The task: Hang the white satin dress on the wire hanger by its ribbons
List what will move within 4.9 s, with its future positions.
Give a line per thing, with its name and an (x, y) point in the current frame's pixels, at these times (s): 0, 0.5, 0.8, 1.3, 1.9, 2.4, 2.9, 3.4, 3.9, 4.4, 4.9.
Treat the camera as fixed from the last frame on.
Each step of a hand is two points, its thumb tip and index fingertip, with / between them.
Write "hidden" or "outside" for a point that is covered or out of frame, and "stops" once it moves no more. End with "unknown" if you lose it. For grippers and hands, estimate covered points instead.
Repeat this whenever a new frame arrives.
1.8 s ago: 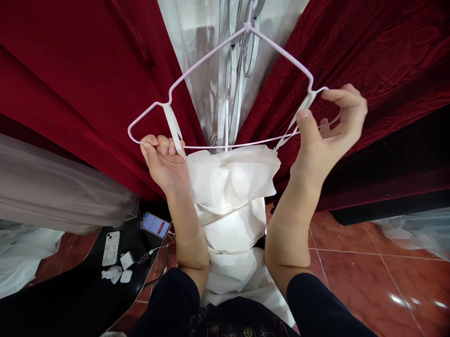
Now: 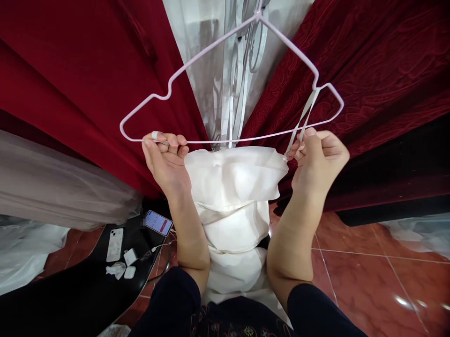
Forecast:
lilac wire hanger: (239, 89) (248, 90) (246, 89) (254, 89) (266, 89) (263, 90) (263, 88) (245, 89) (252, 91) stops
left hand: (143, 133)/(164, 143) (148, 136)/(168, 145) (150, 136)/(169, 146) (157, 136)/(174, 147) (164, 138)/(138, 114) (170, 135)/(158, 120) (184, 122)/(172, 112) (129, 136)/(153, 142) (135, 133)/(153, 144) stops
right hand: (308, 129)/(302, 147) (346, 116)/(381, 80) (376, 117)/(423, 90) (324, 122)/(328, 114) (346, 122)/(348, 120) (339, 122)/(340, 122) (332, 125)/(330, 127) (320, 127)/(315, 127) (363, 137)/(403, 103) (396, 125)/outside (367, 97)/(427, 59)

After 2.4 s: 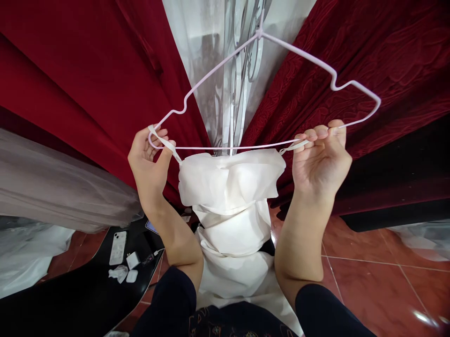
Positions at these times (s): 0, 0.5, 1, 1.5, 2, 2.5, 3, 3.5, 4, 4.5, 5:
lilac wire hanger: (262, 97) (262, 96) (243, 97) (250, 99) (251, 99) (250, 99) (249, 100) (244, 99) (261, 98) (253, 100) (261, 99)
left hand: (175, 140)/(163, 126) (188, 128)/(176, 119) (137, 141)/(158, 147) (142, 138)/(159, 148) (141, 137)/(158, 149) (143, 137)/(160, 150) (143, 139)/(163, 154) (144, 141)/(165, 156) (164, 150)/(173, 143) (156, 146)/(178, 155) (126, 149)/(130, 131)
right hand: (336, 127)/(336, 127) (329, 130)/(327, 132) (317, 132)/(313, 132) (359, 141)/(393, 109) (390, 130)/outside (359, 104)/(407, 71) (344, 79)/(324, 71) (273, 143)/(250, 154) (340, 136)/(303, 168) (346, 135)/(289, 167) (327, 128)/(291, 161)

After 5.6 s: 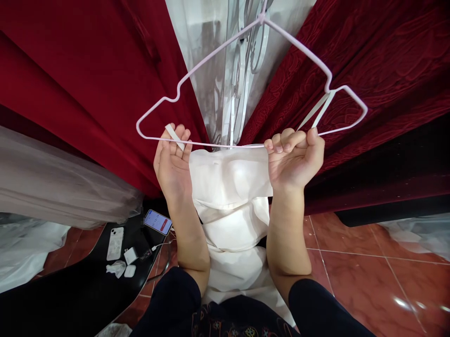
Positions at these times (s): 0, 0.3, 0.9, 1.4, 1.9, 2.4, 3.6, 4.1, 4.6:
lilac wire hanger: (255, 92) (250, 90) (252, 90) (253, 92) (265, 89) (265, 92) (251, 91) stops
left hand: (164, 140)/(172, 131) (158, 137)/(169, 138) (164, 138)/(172, 138) (167, 141)/(175, 141) (169, 142)/(173, 135) (129, 140)/(115, 126) (121, 141)/(142, 145) (108, 134)/(142, 140) (120, 135)/(146, 142)
right hand: (322, 125)/(289, 154) (316, 130)/(315, 132) (341, 112)/(340, 105) (347, 121)/(331, 116) (352, 124)/(332, 133) (353, 120)/(335, 130) (333, 131)/(333, 114) (357, 102)/(363, 91) (349, 98)/(324, 102)

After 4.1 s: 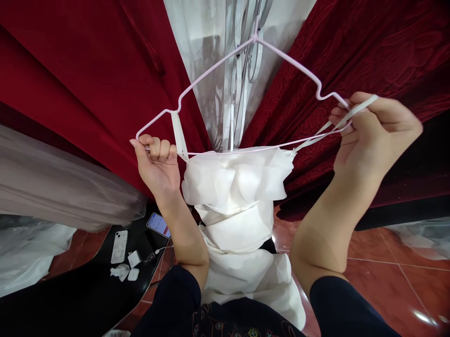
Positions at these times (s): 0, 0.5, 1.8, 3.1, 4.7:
lilac wire hanger: (248, 101) (246, 102) (256, 102) (259, 99) (246, 103)
left hand: (118, 140)/(148, 146) (128, 142)/(152, 147) (134, 141)/(138, 131) (155, 142)/(169, 154) (142, 137)/(144, 137)
right hand: (348, 108)/(351, 98) (340, 104)/(316, 108) (354, 124)/(323, 138) (350, 122)/(318, 124) (335, 125)/(319, 136)

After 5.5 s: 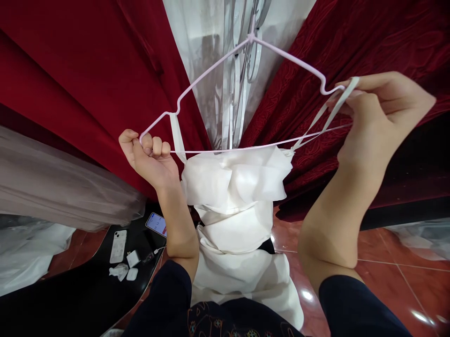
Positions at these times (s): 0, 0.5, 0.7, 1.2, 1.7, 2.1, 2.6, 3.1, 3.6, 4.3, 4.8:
lilac wire hanger: (248, 101) (246, 101) (244, 101) (260, 98) (259, 101) (257, 100) (254, 100) (250, 101) (254, 100) (244, 101) (243, 100)
left hand: (143, 134)/(141, 146) (144, 134)/(139, 142) (145, 137)/(138, 141) (145, 134)/(143, 135) (190, 151)/(194, 155) (194, 142)/(183, 127) (189, 139)/(184, 127) (192, 127)/(190, 120) (158, 133)/(164, 129) (150, 138)/(170, 152) (154, 140)/(172, 152)
right hand: (352, 97)/(344, 86) (320, 109)/(337, 86) (311, 111)/(312, 87) (373, 106)/(350, 106) (337, 118)/(329, 129) (338, 118)/(330, 130) (321, 129)/(328, 133) (316, 131)/(322, 134) (322, 125)/(326, 128) (298, 145)/(294, 154) (357, 133)/(346, 121)

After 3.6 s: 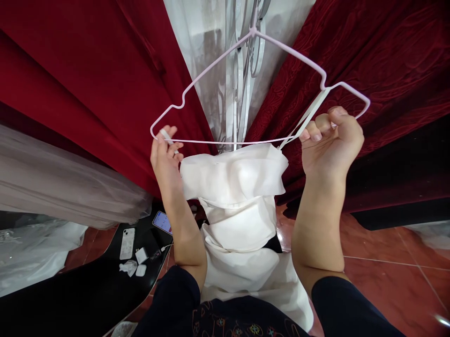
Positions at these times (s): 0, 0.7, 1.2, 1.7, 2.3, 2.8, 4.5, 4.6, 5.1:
lilac wire hanger: (258, 95) (247, 97) (245, 96) (270, 94) (272, 93) (264, 95) (255, 96) (255, 97) (242, 98)
left hand: (161, 133)/(167, 129) (153, 138)/(173, 151) (156, 140)/(175, 152) (167, 147)/(166, 138) (197, 135)/(187, 113) (183, 135)/(179, 123) (137, 136)/(151, 156) (135, 137)/(150, 155) (169, 146)/(179, 148)
right hand: (331, 118)/(337, 121) (305, 140)/(302, 150) (372, 125)/(358, 113) (367, 116)/(349, 124) (366, 117)/(346, 126) (350, 120)/(336, 128) (374, 111)/(384, 98) (376, 115)/(365, 109) (369, 122)/(333, 141)

